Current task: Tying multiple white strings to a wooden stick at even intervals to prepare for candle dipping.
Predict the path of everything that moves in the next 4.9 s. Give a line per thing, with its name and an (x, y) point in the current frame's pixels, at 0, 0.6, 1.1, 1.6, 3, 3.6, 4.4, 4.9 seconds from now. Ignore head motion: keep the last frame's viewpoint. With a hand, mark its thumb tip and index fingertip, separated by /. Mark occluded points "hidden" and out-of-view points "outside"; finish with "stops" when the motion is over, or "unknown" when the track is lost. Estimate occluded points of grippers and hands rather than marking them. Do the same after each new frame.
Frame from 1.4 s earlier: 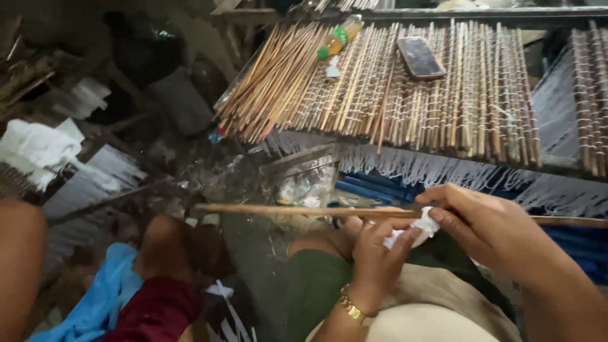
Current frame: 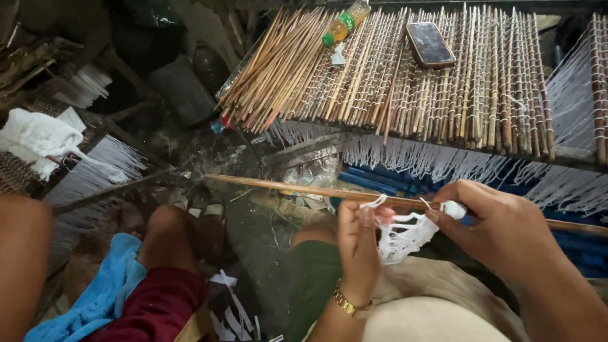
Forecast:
long wooden stick: (399, 201) (397, 204) (402, 201) (393, 198) (405, 179) (394, 192) (389, 193) (387, 190)
bundle of white strings: (413, 233) (421, 223) (426, 234) (426, 241) (461, 203) (426, 219) (439, 218) (436, 223)
left hand: (366, 211)/(372, 211) (415, 219)/(414, 222) (359, 205)/(365, 206) (365, 201)/(381, 216) (433, 183)/(444, 172) (390, 201)/(398, 209) (442, 221)/(437, 219) (415, 202)/(437, 211)
right hand: (434, 215)/(442, 208) (437, 213)/(438, 210) (450, 214)/(450, 205) (443, 208)/(437, 205) (476, 195)/(469, 184) (463, 208)/(461, 188) (455, 199)/(465, 208) (456, 206)/(459, 204)

